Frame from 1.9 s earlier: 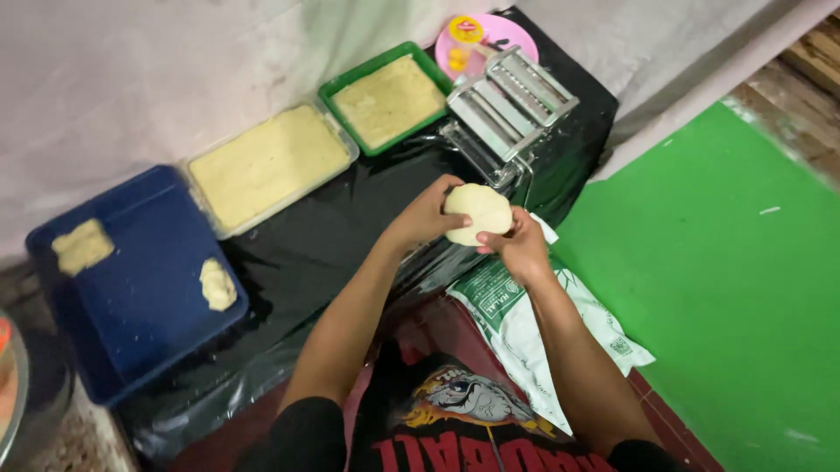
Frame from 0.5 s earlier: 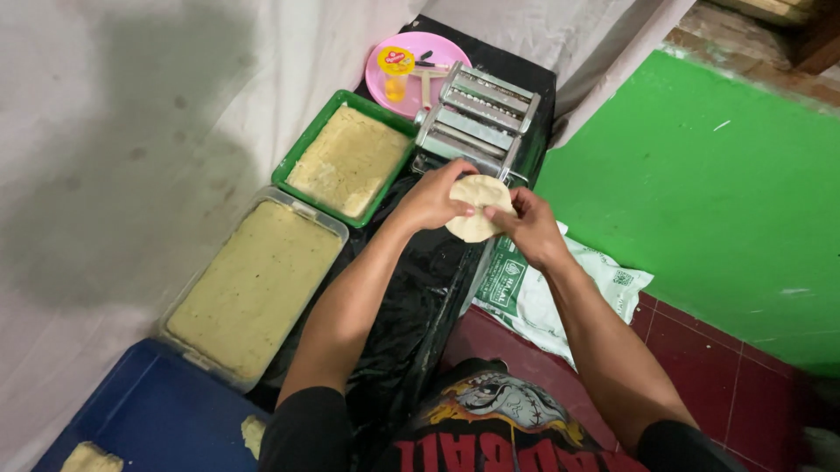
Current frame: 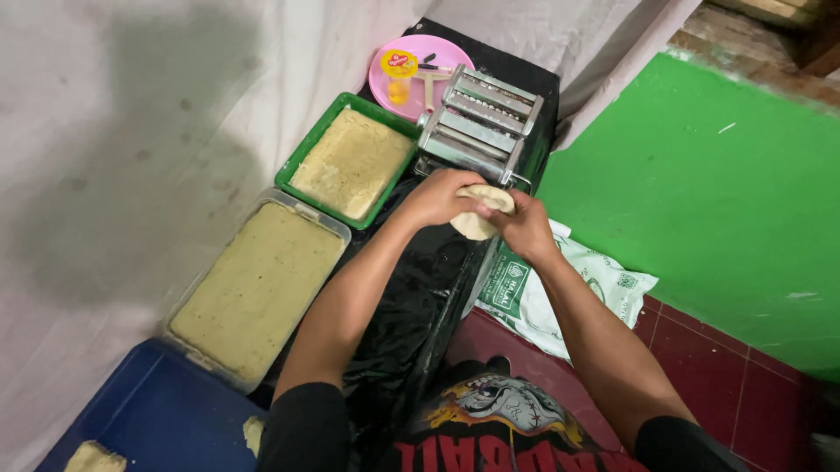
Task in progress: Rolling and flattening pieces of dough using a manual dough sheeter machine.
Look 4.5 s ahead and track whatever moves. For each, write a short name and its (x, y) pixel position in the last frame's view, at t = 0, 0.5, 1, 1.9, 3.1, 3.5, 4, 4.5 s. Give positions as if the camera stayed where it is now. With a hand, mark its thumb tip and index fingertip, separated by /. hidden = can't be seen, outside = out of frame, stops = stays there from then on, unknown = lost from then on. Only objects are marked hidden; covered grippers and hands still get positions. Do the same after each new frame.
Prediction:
pale dough piece: (480, 211) (462, 146) (459, 148) (458, 147) (463, 157) (460, 166) (445, 182) (440, 204)
metal crank with white handle: (524, 184) (524, 184) (509, 242) (554, 182) (554, 209) (548, 187) (512, 231) (548, 214)
left hand: (484, 211)/(486, 193) (458, 145)/(463, 131) (454, 146)/(465, 133) (414, 127)/(408, 114) (444, 187)/(437, 181) (432, 193)/(430, 191) (419, 201)/(416, 198) (409, 224)/(415, 220)
right hand: (479, 213)/(488, 203) (518, 243)/(530, 216) (509, 279)/(518, 270) (572, 173)/(588, 176) (574, 225)/(586, 220) (577, 173)/(575, 183) (510, 261)/(520, 267) (576, 212)/(586, 225)

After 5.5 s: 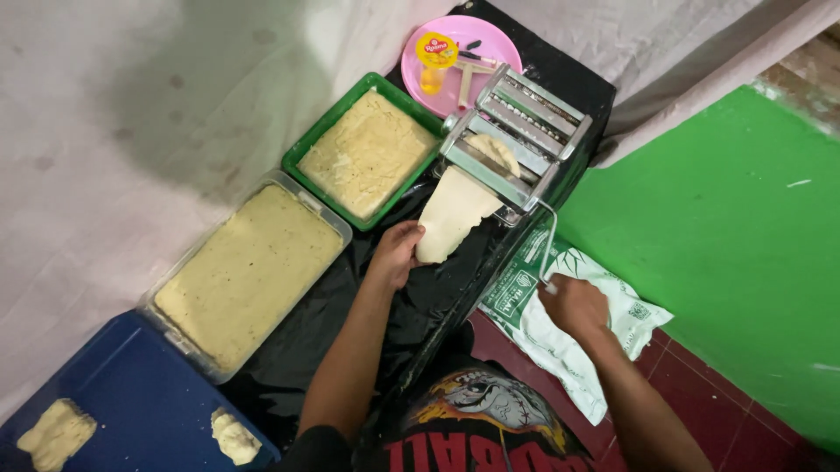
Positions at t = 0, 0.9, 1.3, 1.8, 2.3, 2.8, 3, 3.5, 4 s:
pale dough piece: (458, 212) (447, 226) (444, 226) (437, 235) (408, 242) (412, 243) (409, 249) stops
metal crank with white handle: (547, 252) (559, 220) (547, 248) (586, 219) (549, 222) (550, 256) (578, 241) (566, 216) (550, 263)
left hand: (424, 226)/(425, 224) (406, 253)/(405, 250) (397, 258)/(398, 256) (397, 265)/(393, 250) (444, 175)/(465, 174) (444, 173)/(466, 172) (442, 176)/(466, 177) (433, 177)/(463, 172) (450, 174)/(469, 169)
right hand: (541, 290)/(549, 293) (575, 226)/(574, 234) (542, 285)/(554, 286) (630, 210)/(633, 223) (560, 230)/(565, 238) (556, 294)/(569, 294) (596, 260)/(611, 254) (587, 210)/(599, 216) (558, 301)/(572, 294)

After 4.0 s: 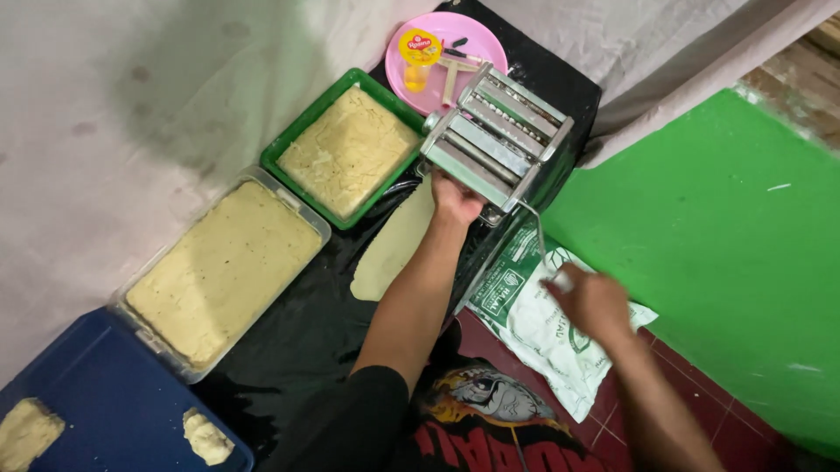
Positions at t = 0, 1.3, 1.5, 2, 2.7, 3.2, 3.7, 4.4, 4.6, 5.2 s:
pale dough piece: (400, 241) (426, 224) (420, 224) (409, 227) (420, 246) (414, 248) (408, 244) (398, 249) (399, 247) (414, 264)
metal crank with white handle: (542, 249) (576, 186) stops
left hand: (441, 162)/(460, 157) (400, 259)/(401, 246) (391, 271)/(393, 257) (401, 285)/(395, 255) (424, 191)/(442, 179) (430, 189)/(431, 192) (388, 252)/(380, 252) (440, 272)/(441, 236) (442, 274)/(443, 238) (420, 244)/(423, 231)
right hand: (547, 289)/(559, 282) (482, 254)/(482, 235) (435, 258)/(436, 227) (424, 239)/(419, 211) (450, 226)/(451, 197) (457, 226)/(461, 217) (416, 276)/(416, 271) (453, 248)/(451, 236) (453, 247)/(455, 234) (434, 257)/(442, 244)

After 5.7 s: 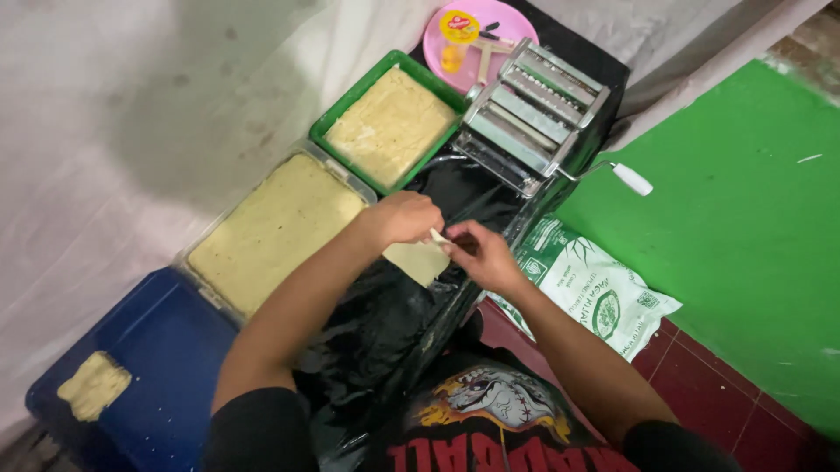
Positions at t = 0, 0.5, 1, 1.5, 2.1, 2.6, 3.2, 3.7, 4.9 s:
pale dough piece: (420, 257) (512, 145) (521, 142) (521, 134) (526, 139) (530, 134) (519, 137) (518, 131) (484, 171)
metal crank with white handle: (609, 167) (598, 177) (587, 187) (585, 187) (563, 208) (552, 247) (607, 200) (561, 205) (567, 198)
left hand: (430, 240)/(429, 234) (512, 126)/(530, 131) (521, 124)/(534, 126) (524, 119)/(536, 117) (531, 122)/(545, 115) (532, 111)/(551, 96) (448, 179)/(455, 179) (446, 169)/(465, 167) (422, 189)/(436, 187)
right hand: (444, 253)/(448, 237) (610, 195)/(629, 173) (599, 200)/(611, 180) (602, 195)/(612, 189) (574, 219)/(586, 222) (538, 284)/(556, 292) (640, 192)/(654, 206) (569, 226)/(572, 232) (588, 204)/(589, 211)

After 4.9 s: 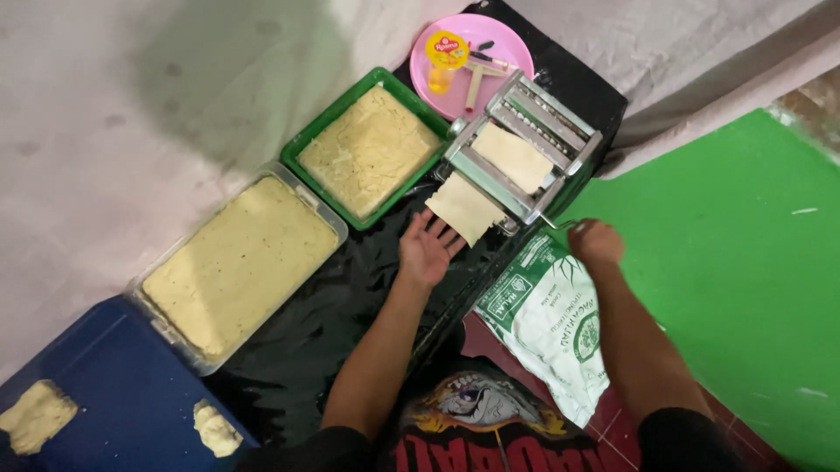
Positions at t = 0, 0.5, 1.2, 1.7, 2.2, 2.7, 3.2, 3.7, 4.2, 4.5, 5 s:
pale dough piece: (478, 197) (474, 195) (459, 210) (459, 208) (458, 210) (448, 214) (425, 226) (417, 234) (404, 241) (409, 229) (298, 338)
metal crank with white handle: (558, 226) (552, 250) (586, 207) (547, 239) (587, 225) (589, 197) (543, 233) (580, 240) (525, 250) (502, 279) (502, 279)
left hand: (415, 211)/(429, 210) (410, 209)/(427, 202) (395, 231)/(418, 220) (390, 232)/(404, 229) (386, 240)/(402, 233) (437, 219)/(447, 208) (453, 172)/(472, 165) (447, 172)/(466, 171) (448, 185)/(453, 177) (417, 208)/(414, 200) (217, 402)/(208, 390)
right hand: (578, 232)/(578, 238) (545, 287)/(553, 289) (620, 193)/(626, 205) (540, 271)/(547, 275) (609, 246)/(621, 247) (627, 187)/(638, 190) (537, 266)/(544, 268) (600, 255)/(612, 255) (520, 282)/(518, 280) (547, 279)/(548, 258) (472, 313)/(458, 295)

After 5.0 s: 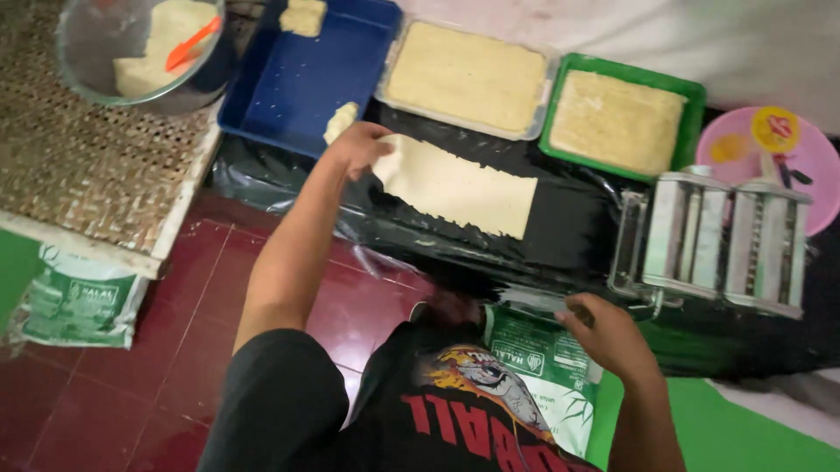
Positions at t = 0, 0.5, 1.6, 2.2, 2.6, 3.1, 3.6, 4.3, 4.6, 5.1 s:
pale dough piece: (455, 187) (442, 188) (443, 193) (444, 200) (458, 199) (453, 193) (455, 194) (440, 195) stops
left hand: (388, 150)/(392, 141) (370, 147)/(377, 140) (372, 157)/(378, 151) (370, 165)/(374, 154) (390, 181)/(394, 172) (485, 241)/(486, 229) (511, 244)/(510, 237) (518, 274)/(517, 245) (512, 270)/(514, 251) (469, 235)/(461, 205)
right hand: (562, 323)/(567, 304) (540, 234)/(543, 227) (515, 194)/(524, 187) (512, 195)/(521, 189) (528, 193)/(536, 190) (526, 198)/(534, 192) (524, 208)/(532, 199) (527, 207)/(526, 186) (516, 227)/(536, 202) (481, 237)/(486, 206)

